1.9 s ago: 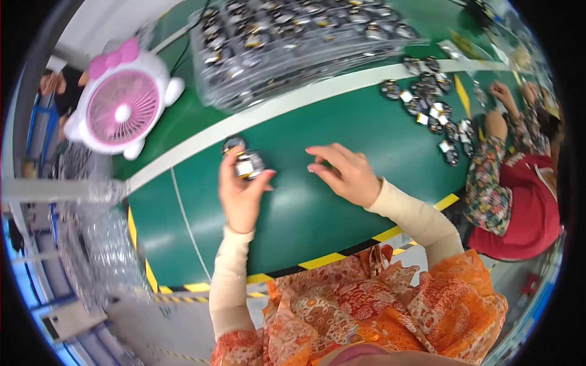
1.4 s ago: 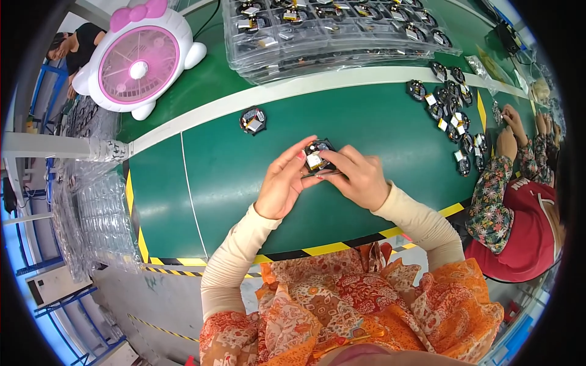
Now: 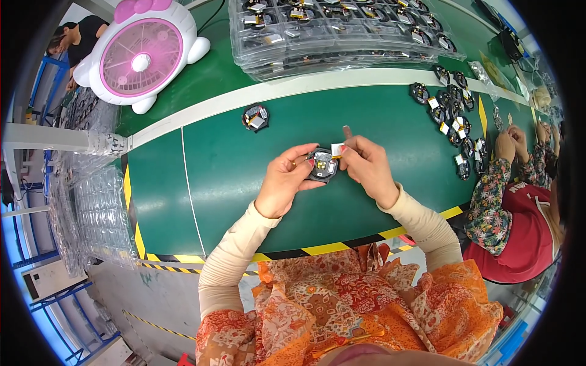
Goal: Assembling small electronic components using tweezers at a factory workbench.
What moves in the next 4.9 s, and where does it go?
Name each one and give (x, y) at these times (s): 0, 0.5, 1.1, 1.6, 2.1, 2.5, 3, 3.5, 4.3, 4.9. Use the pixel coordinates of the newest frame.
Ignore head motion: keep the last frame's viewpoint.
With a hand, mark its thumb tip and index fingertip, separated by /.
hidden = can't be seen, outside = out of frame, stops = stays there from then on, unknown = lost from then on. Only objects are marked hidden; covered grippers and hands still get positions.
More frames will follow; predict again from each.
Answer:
round black watch case with silver battery: (321, 165) (308, 158) (308, 158) (305, 157) (305, 157) (304, 156) stops
metal tweezers: (349, 142) (380, 146) (342, 156) (346, 162) (342, 164) (344, 160) (338, 175) (340, 170) (346, 158) (350, 172)
left hand: (311, 161)/(315, 145) (301, 156)/(310, 146) stops
right hand: (343, 149)/(343, 154) (378, 125)/(352, 129) (346, 151)/(334, 147) (344, 161)/(332, 154) (338, 165)/(328, 157) (342, 159)/(331, 151) (334, 175)/(325, 166) (335, 171)/(327, 160) (341, 159)/(332, 150) (347, 174)/(339, 165)

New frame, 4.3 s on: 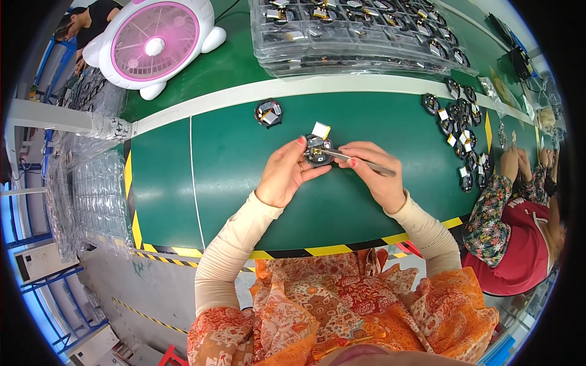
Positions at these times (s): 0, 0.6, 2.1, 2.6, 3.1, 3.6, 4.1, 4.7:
metal tweezers: (357, 161) (360, 176) (349, 163) (353, 159) (357, 154) (358, 151) (361, 153) (365, 154)
left hand: (302, 142)/(317, 138) (301, 146)/(323, 132) (312, 152)/(325, 148) (314, 155)/(325, 148) (304, 139)/(323, 139) (299, 138)/(322, 141) (304, 139)/(326, 143) (308, 142)/(328, 149)
right hand: (352, 162)/(344, 153) (358, 177)/(350, 168) (347, 168)/(340, 158) (352, 158)/(341, 150) (357, 157)/(348, 146) (360, 152)/(350, 142) (362, 150)/(352, 143) (364, 150)/(354, 144)

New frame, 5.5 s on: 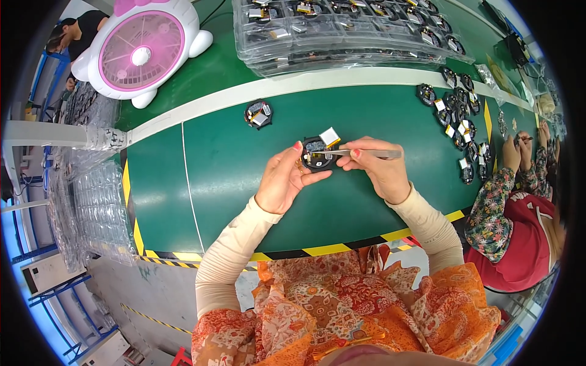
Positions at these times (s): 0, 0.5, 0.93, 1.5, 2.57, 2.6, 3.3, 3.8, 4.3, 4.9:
round black watch case with silver battery: (318, 155) (319, 157) (310, 152) (319, 155) (315, 153) (315, 153) (314, 155) (322, 167) stops
metal tweezers: (358, 153) (361, 155) (345, 180) (329, 194) (339, 178) (338, 178) (369, 147) (351, 158) (349, 168) (351, 168)
left hand: (295, 141)/(320, 146) (298, 146)/(322, 148) (296, 142)/(314, 142) (300, 142)/(324, 146) (292, 140)/(318, 142) (293, 140)/(318, 142) (319, 166)/(321, 135) (316, 162)/(310, 154) (315, 163)/(312, 157) (315, 164)/(313, 159)
right hand: (357, 151)/(345, 145) (360, 153)/(350, 148) (346, 178)/(334, 166) (324, 190)/(324, 200) (335, 176)/(327, 180) (335, 177)/(327, 181) (363, 154)/(354, 149) (337, 170)/(329, 157) (334, 173)/(333, 153) (335, 174)/(333, 156)

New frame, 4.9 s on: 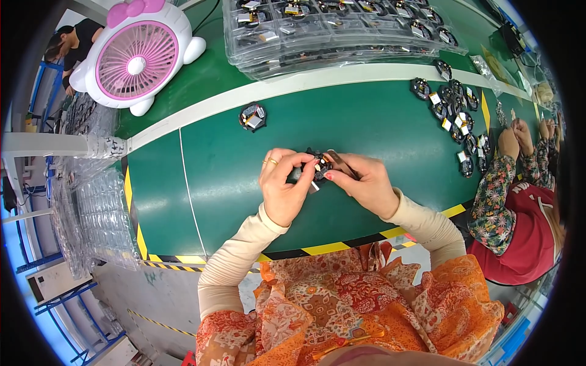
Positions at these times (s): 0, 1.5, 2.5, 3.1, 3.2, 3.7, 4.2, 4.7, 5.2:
round black watch case with silver battery: (318, 167) (321, 176) (314, 167) (323, 160) (324, 162) (331, 165) (333, 166) (327, 169) (309, 157)
metal tweezers: (345, 167) (351, 174) (346, 159) (355, 149) (357, 149) (360, 146) (359, 146) (358, 146) (368, 148)
left hand: (310, 164)/(308, 160) (318, 174)/(317, 158) (305, 163)/(300, 141) (306, 154)/(327, 148) (305, 154)/(328, 151) (314, 165)/(328, 151) (318, 171)/(327, 150) (314, 168)/(321, 150) (303, 158)/(309, 143)
right hand: (330, 173)/(327, 155) (336, 180)/(329, 169) (333, 171)/(326, 151) (344, 152)/(337, 139) (345, 152)/(337, 139) (347, 148)/(342, 136) (346, 149)/(340, 136) (343, 150)/(341, 132) (386, 136)/(365, 137)

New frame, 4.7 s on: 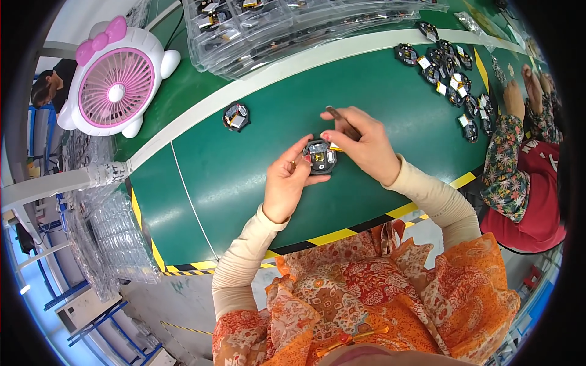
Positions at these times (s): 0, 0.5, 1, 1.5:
round black watch case with silver battery: (320, 156) (300, 147) stops
metal tweezers: (346, 127) (355, 128) (338, 136) (337, 137)
left hand: (306, 157)/(311, 137) (293, 149)/(297, 133) stops
right hand: (331, 134)/(325, 115) (372, 112)/(350, 117) (334, 135)/(323, 131) (335, 133)/(322, 132)

